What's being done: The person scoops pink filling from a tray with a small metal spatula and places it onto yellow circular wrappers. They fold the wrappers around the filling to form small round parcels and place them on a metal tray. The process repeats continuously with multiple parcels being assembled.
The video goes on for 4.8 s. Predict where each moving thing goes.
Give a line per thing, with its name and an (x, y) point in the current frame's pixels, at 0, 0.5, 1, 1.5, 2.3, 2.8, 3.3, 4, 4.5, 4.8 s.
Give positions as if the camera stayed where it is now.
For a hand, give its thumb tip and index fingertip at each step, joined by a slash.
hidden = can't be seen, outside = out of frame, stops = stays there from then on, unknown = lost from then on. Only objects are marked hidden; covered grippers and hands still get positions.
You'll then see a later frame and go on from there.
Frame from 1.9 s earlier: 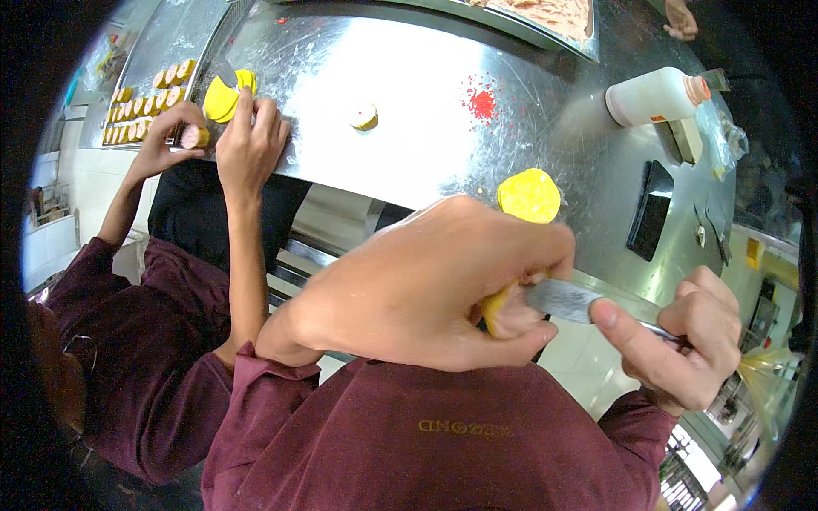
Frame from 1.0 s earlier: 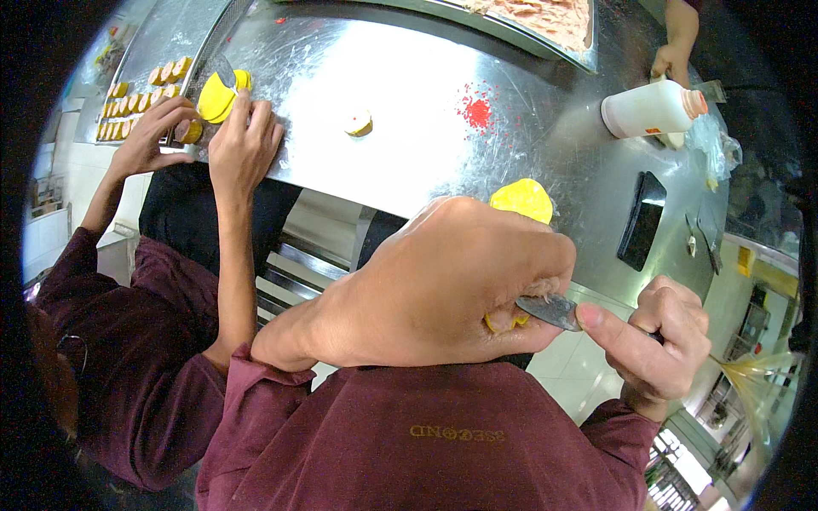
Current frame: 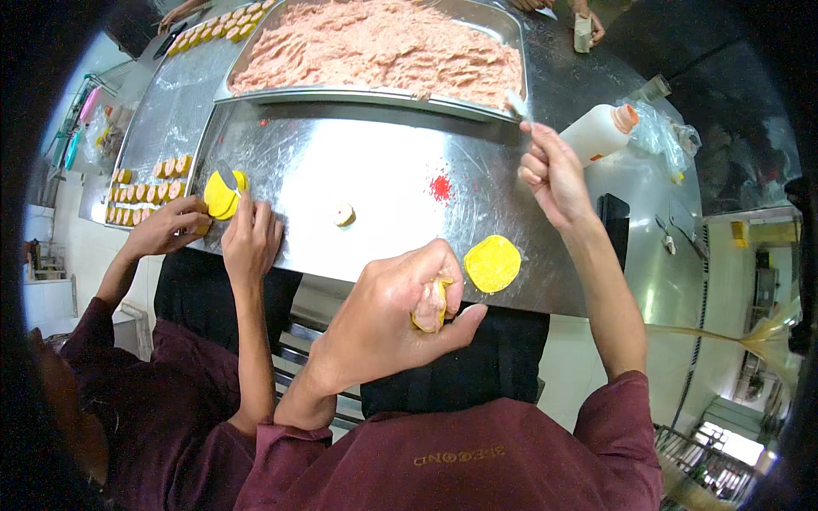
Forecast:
small metal spatula: (521, 115) (571, 208) (548, 326) (548, 332) (537, 341) (540, 339) (540, 344) (555, 337) (559, 336) (547, 348)
yellow dumpling with pink filling: (429, 307) (457, 304) (480, 340) (477, 346) (490, 355) (491, 354) (492, 360) (479, 358) (478, 358) (493, 365)
left hand: (479, 314)/(450, 300) (500, 342)/(474, 310) (514, 348)/(486, 329) (514, 357)/(482, 330) (528, 358)/(499, 340) (524, 361)/(496, 338) (529, 369)/(496, 348) (515, 371)/(483, 346) (515, 374)/(481, 350) (522, 376)/(491, 354)
right hand: (539, 129)/(523, 126) (585, 233)/(566, 209) (572, 342)/(544, 326) (572, 354)/(551, 335) (556, 355)/(535, 348) (544, 356)/(580, 358) (551, 361)/(543, 358) (561, 351)/(552, 344) (562, 352)/(556, 347) (547, 360)/(543, 360)

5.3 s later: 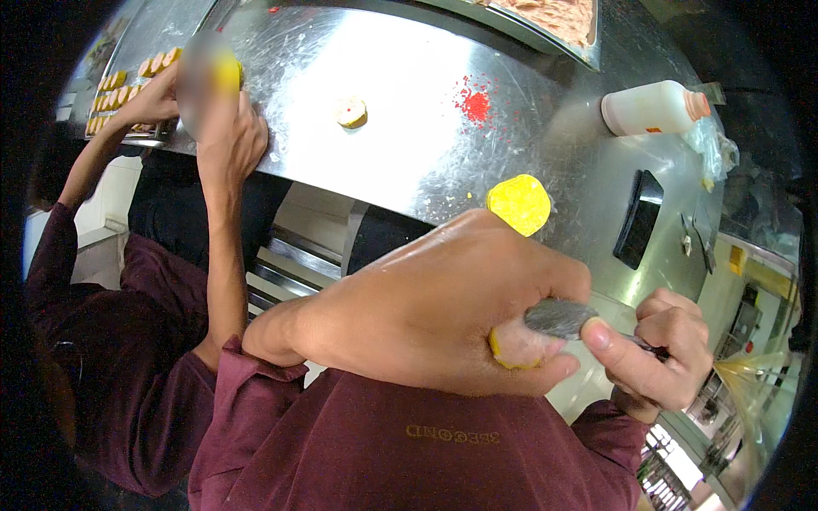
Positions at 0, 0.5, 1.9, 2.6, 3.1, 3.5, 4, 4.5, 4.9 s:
small metal spatula: (585, 324) (582, 313) (528, 262) (529, 272) (533, 273) (538, 271) (546, 268) (551, 231) (574, 242)
yellow dumpling with pink filling: (521, 342) (517, 332) (474, 223) (451, 181) (391, 103) (382, 108) stops
stack of round yellow wrappers: (519, 204) (519, 204) (519, 204) (519, 204) (519, 204) (519, 204) (519, 204) (525, 213) (499, 193)
left hand: (555, 362)/(528, 323) (545, 349)/(515, 322) (486, 254)/(486, 225) (439, 196)/(461, 167) (390, 114)/(403, 93) (383, 123)/(392, 93) (482, 230)/(514, 215) (519, 221)/(520, 216) (493, 169)/(489, 163)
right hand: (576, 343)/(577, 340) (577, 334)/(580, 326) (559, 306)/(545, 269) (546, 298)/(547, 277) (548, 293)/(550, 278) (552, 291)/(554, 275) (556, 290)/(561, 273) (544, 248)/(546, 234) (563, 231)/(565, 229)

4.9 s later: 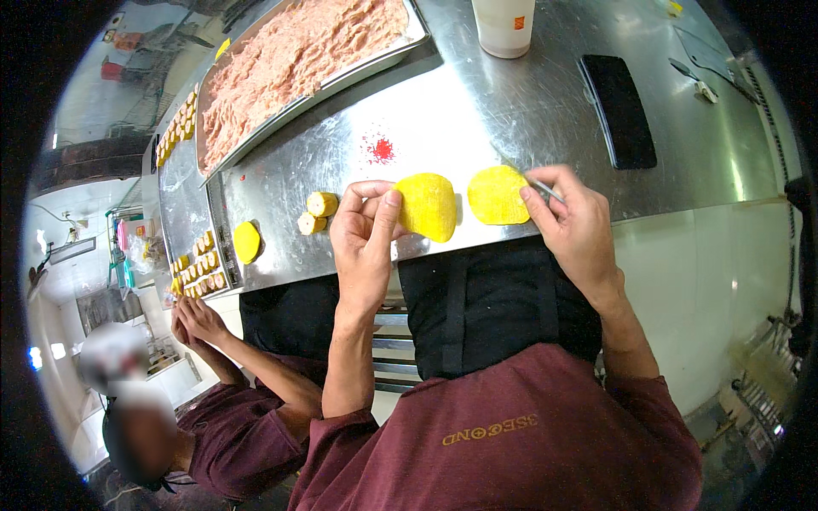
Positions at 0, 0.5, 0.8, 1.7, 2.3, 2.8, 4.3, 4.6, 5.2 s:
small metal spatula: (546, 190) (474, 188) (459, 193) (476, 189) (487, 187) (494, 180) (486, 186) (504, 172) (489, 180)
stack of round yellow wrappers: (426, 207) (468, 214) (461, 210) (409, 207) (401, 202) stops
round yellow wrapper: (498, 195) (502, 186) (502, 186) (498, 195) (477, 197) (469, 188) (476, 212) (484, 211) (473, 203)
left hand: (401, 196)/(401, 192) (453, 216)/(457, 207) (447, 220)/(448, 211) (375, 199)/(365, 185) (481, 232)/(474, 210) (470, 222)/(460, 199) (464, 223)/(449, 202) (436, 214)/(419, 199) (465, 224)/(463, 217)
right hand: (524, 190)/(530, 185) (473, 219)/(482, 207) (471, 217)/(472, 206) (501, 195)/(508, 169) (491, 218)/(489, 214) (490, 221)/(493, 207) (486, 219)/(487, 214) (500, 207)/(498, 200) (483, 211)/(478, 205)

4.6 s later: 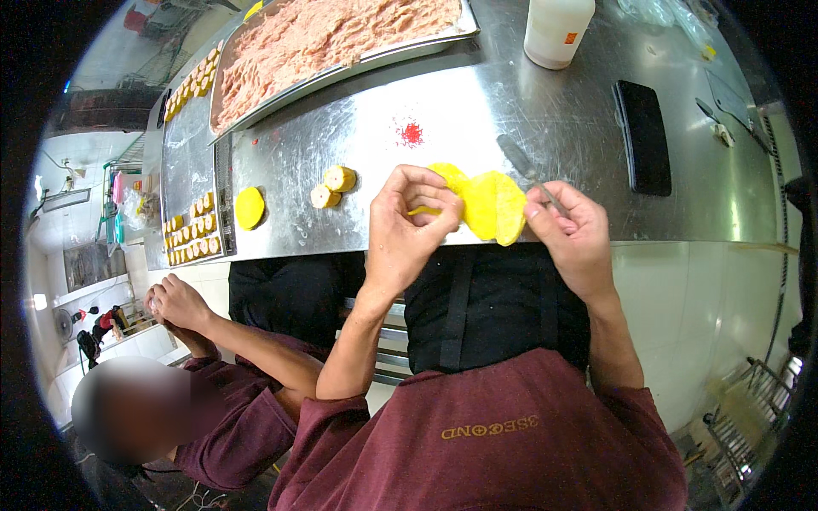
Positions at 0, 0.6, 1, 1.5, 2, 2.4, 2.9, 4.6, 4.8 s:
small metal spatula: (533, 176) (518, 181) (512, 184) (544, 178) (520, 182) (557, 178) (520, 184) (518, 184) (513, 184)
round yellow wrapper: (510, 211) (501, 201) (500, 208) (516, 206) (501, 207) (538, 198) (497, 211) (502, 220) (500, 221)
left hand: (458, 207)/(443, 189) (488, 221)/(485, 214) (482, 215)/(479, 214) (452, 203)/(443, 195) (474, 213)/(469, 209) (454, 199)/(443, 190) (486, 222)/(485, 215) (489, 222)/(490, 217) (482, 214)/(483, 211)
right hand: (524, 209)/(522, 202) (508, 211)/(503, 204) (508, 218)/(510, 212) (529, 211)/(526, 205) (515, 210)/(510, 207) (540, 205)/(537, 201) (507, 214)/(504, 208) (508, 219)/(516, 212) (510, 217)/(516, 210)

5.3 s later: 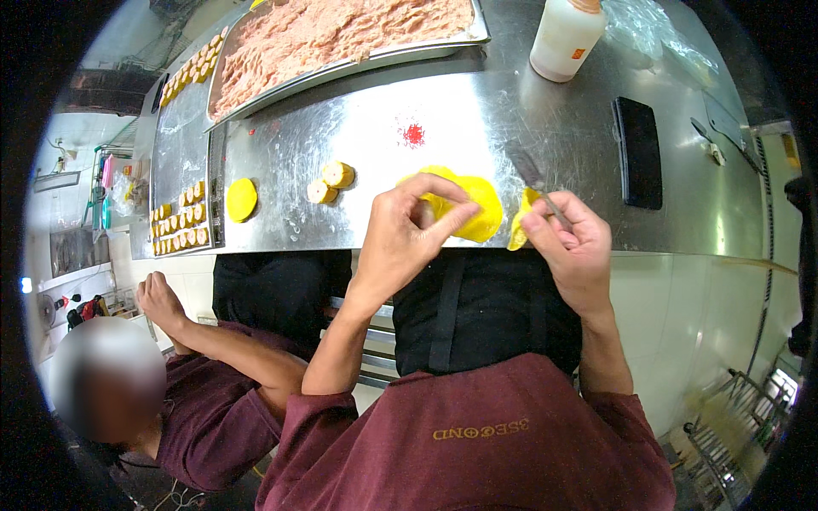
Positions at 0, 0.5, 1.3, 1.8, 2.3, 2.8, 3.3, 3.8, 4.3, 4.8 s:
small metal spatula: (541, 192) (541, 193) (471, 51) outside (423, 15) (413, 10) (413, 23) (414, 28) (385, 108) (402, 152)
round yellow wrapper: (521, 220) (496, 202) (490, 192) stops
yellow dumpling wrapper: (470, 208) (416, 186) (317, 173) (301, 171) (304, 168) (314, 157) (301, 166) (303, 164) (339, 154) (353, 174)
left hand: (467, 220)/(459, 205) (387, 168)/(392, 166) (297, 162)/(316, 136) (282, 167)/(299, 138) (284, 162)/(304, 133) (292, 153)/(314, 123) (283, 162)/(300, 134) (283, 158)/(302, 130) (288, 139)/(339, 108) (321, 155)/(369, 121)
right hand: (523, 220)/(525, 214) (525, 206)/(526, 205) (442, 4)/(443, 2) outside (424, 9)/(420, 13) (424, 1)/outside (416, 18)/(415, 21) (418, 18)/(416, 28) (418, 96)/(384, 90) (472, 162)/(402, 149)

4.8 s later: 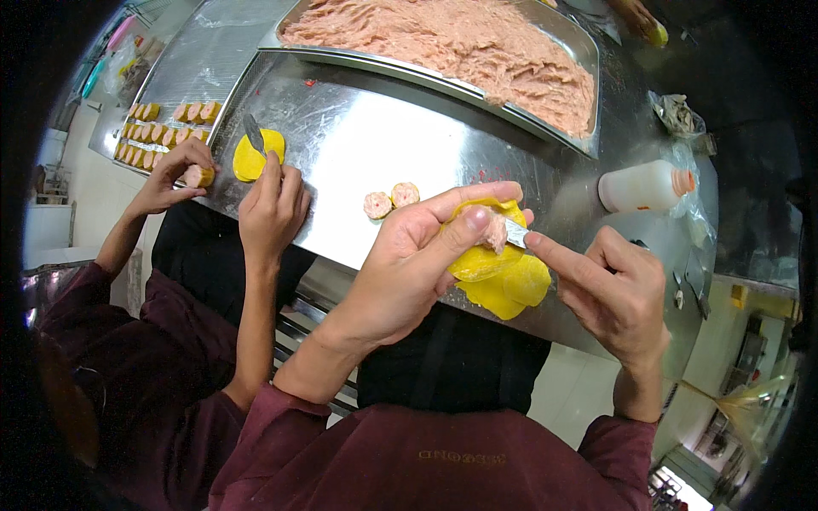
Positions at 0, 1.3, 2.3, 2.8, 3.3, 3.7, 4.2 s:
small metal spatula: (524, 238) (551, 339) (532, 327) (594, 127) (563, 117) (557, 104) (593, 135)
yellow dumpling wrapper: (487, 240) (483, 334) (486, 331) (474, 308) (459, 294) (467, 306) (445, 295)
left hand: (483, 210)/(513, 191) (515, 383)/(488, 330) (519, 357)/(486, 328) (516, 338)/(468, 324) (504, 332)/(457, 307) (513, 342)/(473, 318) (490, 336)/(465, 313)
right hand: (572, 278)/(541, 245) (577, 377)/(552, 331) (561, 352)/(535, 329) (606, 134)/(604, 133) (576, 112)/(569, 120) (571, 102)/(559, 108) (616, 147)/(597, 137)

